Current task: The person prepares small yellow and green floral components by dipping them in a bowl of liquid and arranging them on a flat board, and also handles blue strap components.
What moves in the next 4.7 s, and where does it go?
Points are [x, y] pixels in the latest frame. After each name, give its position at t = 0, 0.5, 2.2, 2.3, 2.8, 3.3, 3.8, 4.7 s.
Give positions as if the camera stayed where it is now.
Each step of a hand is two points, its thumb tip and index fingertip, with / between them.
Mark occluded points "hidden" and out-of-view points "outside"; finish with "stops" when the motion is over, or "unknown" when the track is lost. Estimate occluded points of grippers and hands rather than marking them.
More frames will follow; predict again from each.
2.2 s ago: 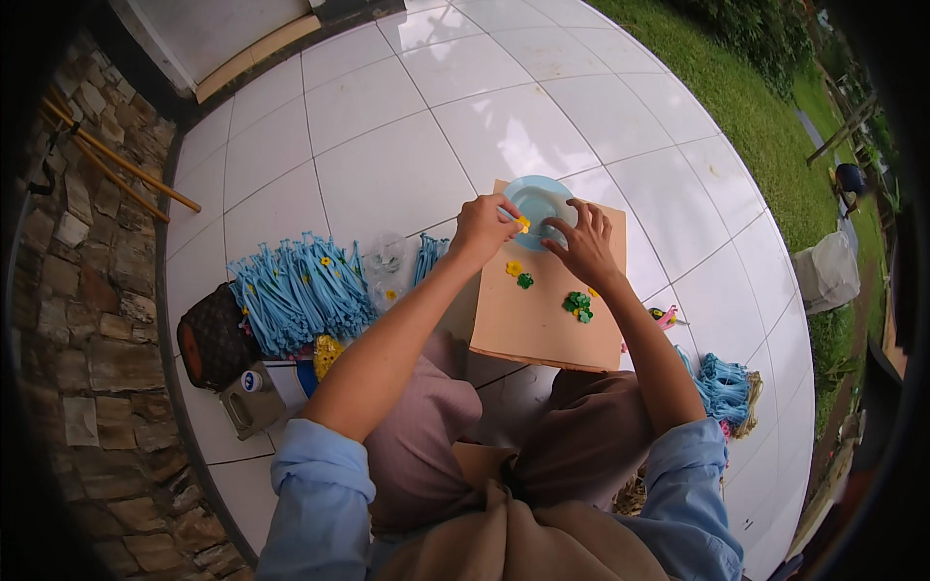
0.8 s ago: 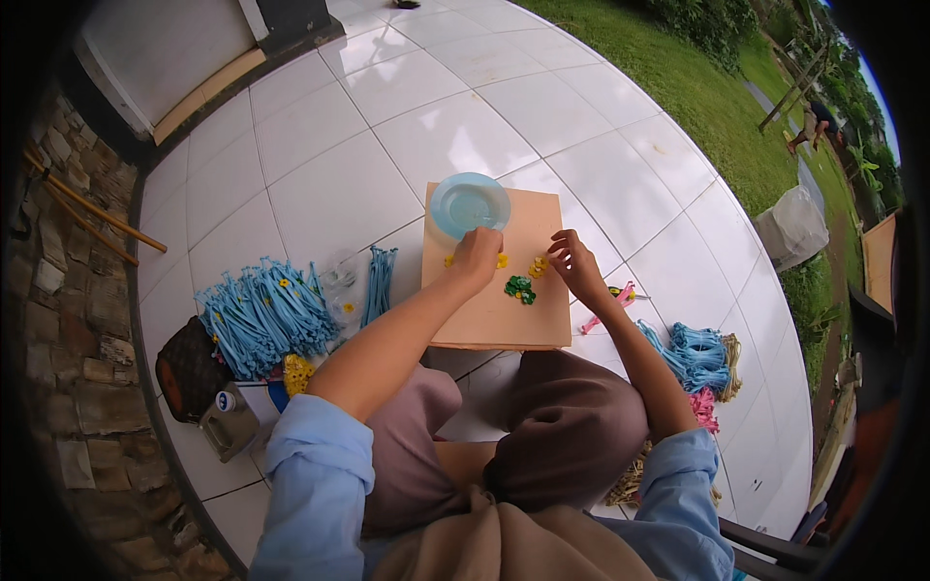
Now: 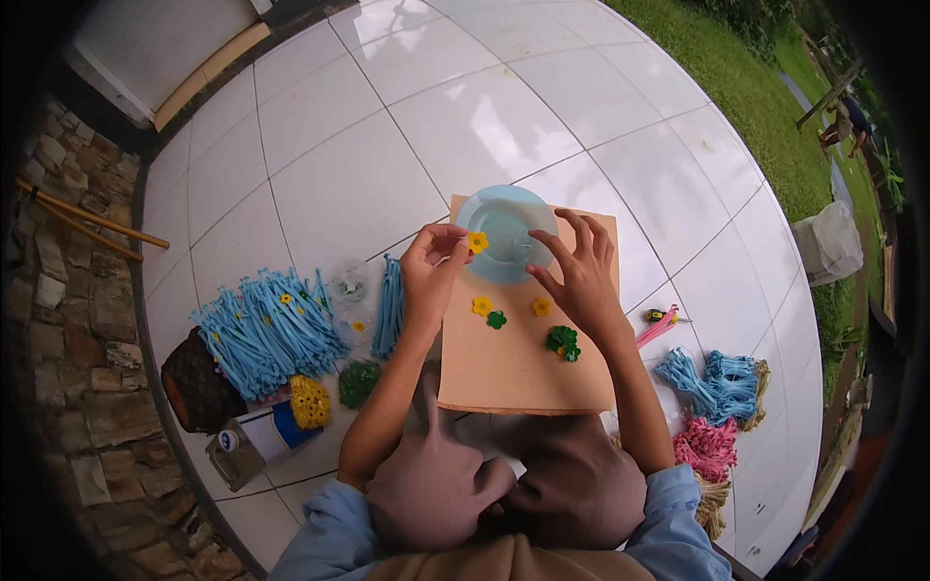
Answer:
small yellow flower: [477, 243] [472, 247] [473, 290] stops
small green flower: hidden hidden hidden hidden hidden [552, 305] [522, 286] [492, 270]
left hand: [470, 242]/[468, 235] [465, 249]/[462, 239] [464, 283]/[457, 279] [464, 282]/[458, 279] [535, 304]/[539, 297] [536, 299]/[536, 293] [521, 292]/[516, 280] [486, 273]/[481, 260]
right hand: [533, 267]/[539, 233] [517, 274]/[531, 245] [568, 344]/[570, 306] [566, 348]/[567, 309] [554, 319]/[563, 284] [571, 314]/[584, 280] [552, 271]/[560, 243] [540, 262]/[531, 248]

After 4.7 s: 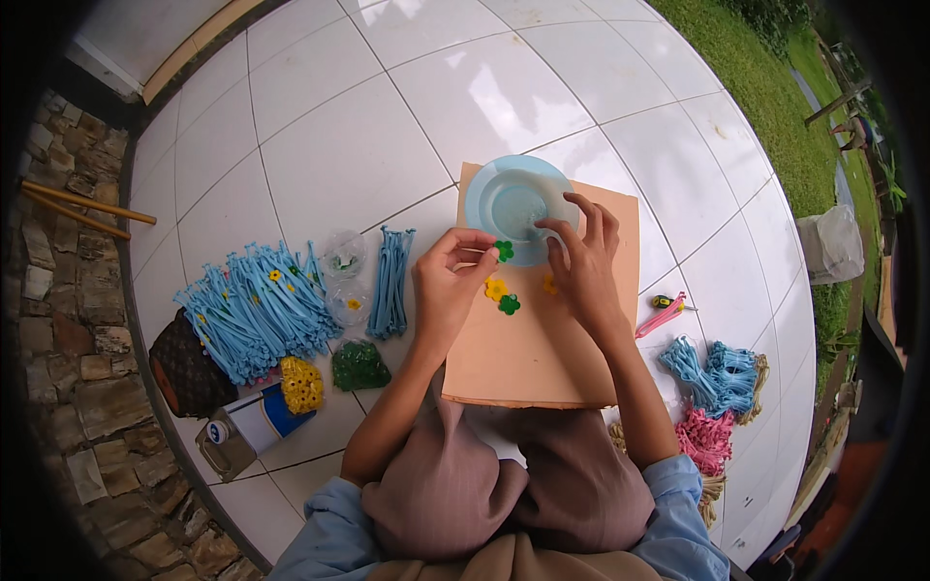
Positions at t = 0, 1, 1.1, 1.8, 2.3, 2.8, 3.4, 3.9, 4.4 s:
small green flower: [503, 250] [522, 269] [518, 279] stops
small green flower: hidden hidden hidden [568, 286] [508, 259] [508, 255] [514, 248] [521, 257] [490, 297]
left hand: [496, 254]/[490, 239] [509, 263]/[508, 255] [507, 271]/[507, 264] [553, 294]/[552, 278] [499, 262]/[496, 249] [499, 259]/[496, 246] [501, 247]/[503, 235] [505, 255]/[515, 244] [476, 296]/[473, 287]
right hand: [554, 244]/[545, 228] [598, 274]/[588, 251] [594, 284]/[595, 258] [573, 294]/[593, 262] [549, 236]/[552, 212] [543, 237]/[543, 220] [543, 274]/[531, 251] [549, 277]/[542, 261] [593, 284]/[595, 265]

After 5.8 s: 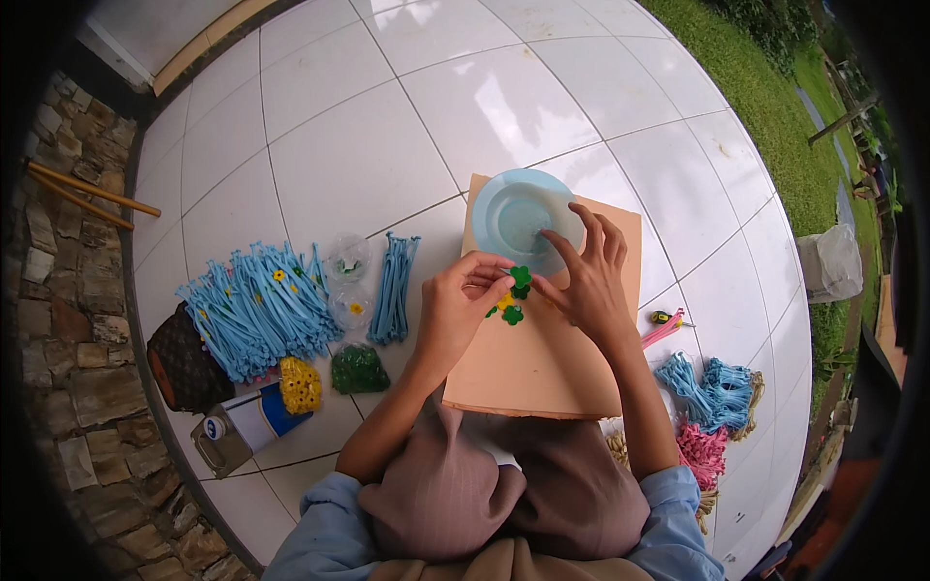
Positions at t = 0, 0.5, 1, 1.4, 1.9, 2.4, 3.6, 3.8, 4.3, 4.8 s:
small green flower: [520, 275] [521, 272] [526, 262] [538, 272] [550, 286] [534, 301] stops
small green flower: [577, 316] [577, 316] [577, 316] hidden hidden hidden [522, 278] [515, 270] [521, 262] [539, 263]
left hand: [508, 281]/[507, 266] [509, 277]/[508, 263] [513, 262]/[516, 249] [522, 272]/[532, 259] [537, 283]/[542, 273] [523, 301]/[522, 294] [518, 278]/[516, 266] [507, 269]/[508, 255] [510, 264]/[510, 249] [524, 266]/[529, 250]
right hand: [536, 275]/[555, 235] [533, 281]/[544, 248] [547, 291]/[538, 264] [561, 288]/[551, 276] [570, 299]/[571, 291] [566, 272]/[563, 256] [559, 272]/[554, 250] [548, 272]/[550, 248] [570, 272]/[559, 252] [566, 292]/[548, 265]

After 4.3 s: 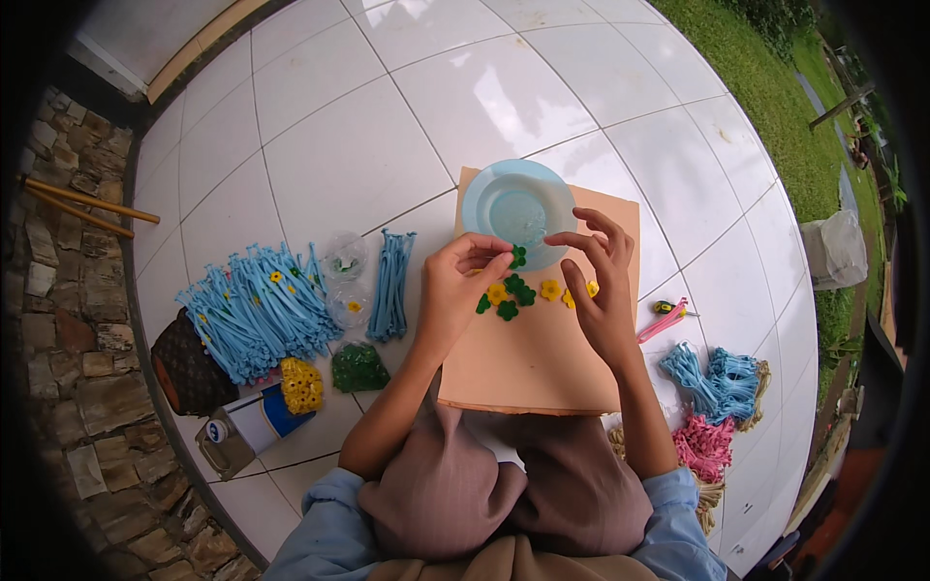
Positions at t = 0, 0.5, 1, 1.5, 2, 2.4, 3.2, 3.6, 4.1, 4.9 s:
small green flower: [516, 256] [533, 256] [537, 261] [554, 261] [569, 261] stops
small yellow flower: [570, 298] [570, 298] [570, 298] [588, 291] [559, 273] [492, 251] [529, 251] [535, 254] [570, 302] hidden
small yellow flower: [591, 289] [591, 289] [591, 289] [591, 289] [591, 289] hidden hidden hidden [586, 289] [492, 242]
left hand: [505, 258]/[504, 242] [518, 260]/[524, 243] [523, 259]/[523, 245] [564, 261]/[568, 252] [545, 272]/[546, 261] [478, 251]/[473, 244] [516, 249]/[514, 249] [522, 251]/[522, 248] [565, 294]/[564, 288] [480, 244]/[472, 233]
right hand: [567, 265]/[554, 245] [563, 286]/[543, 259] [587, 287]/[575, 266] [581, 301]/[592, 275] [563, 272]/[591, 246] [528, 269]/[538, 234] [558, 281]/[539, 255] [573, 285]/[561, 262] [598, 296]/[606, 273] [527, 268]/[536, 237]

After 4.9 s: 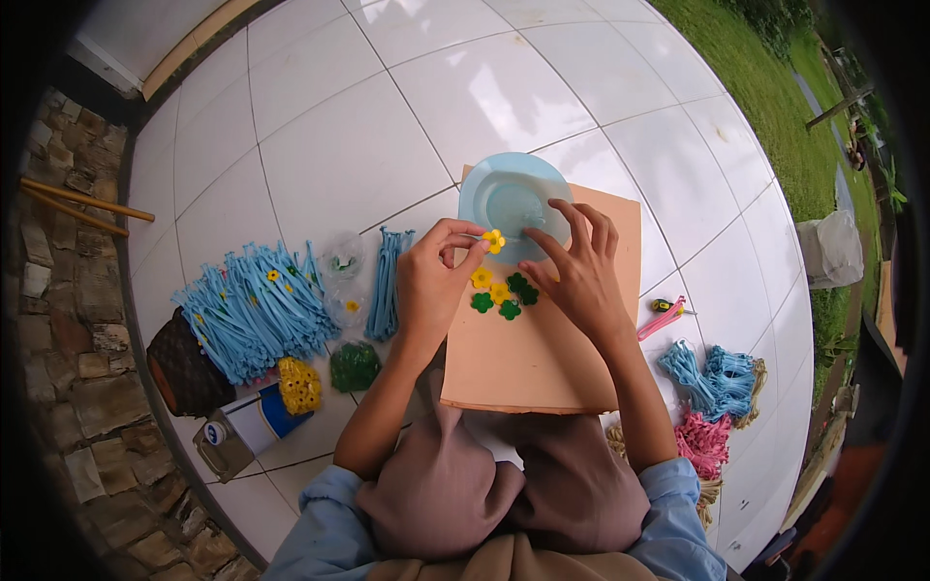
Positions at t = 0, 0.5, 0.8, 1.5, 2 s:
small yellow flower: [493, 241] [512, 244] [527, 250] [584, 282] [589, 280]
left hand: [481, 243]/[473, 232] [498, 245]/[497, 233] [509, 248]/[514, 238] [575, 270]/[575, 265] [570, 238]/[568, 234]
right hand: [528, 267]/[537, 236] [542, 269]/[543, 242] [550, 276]/[533, 251] [650, 266]/[665, 250] [624, 290]/[630, 270]

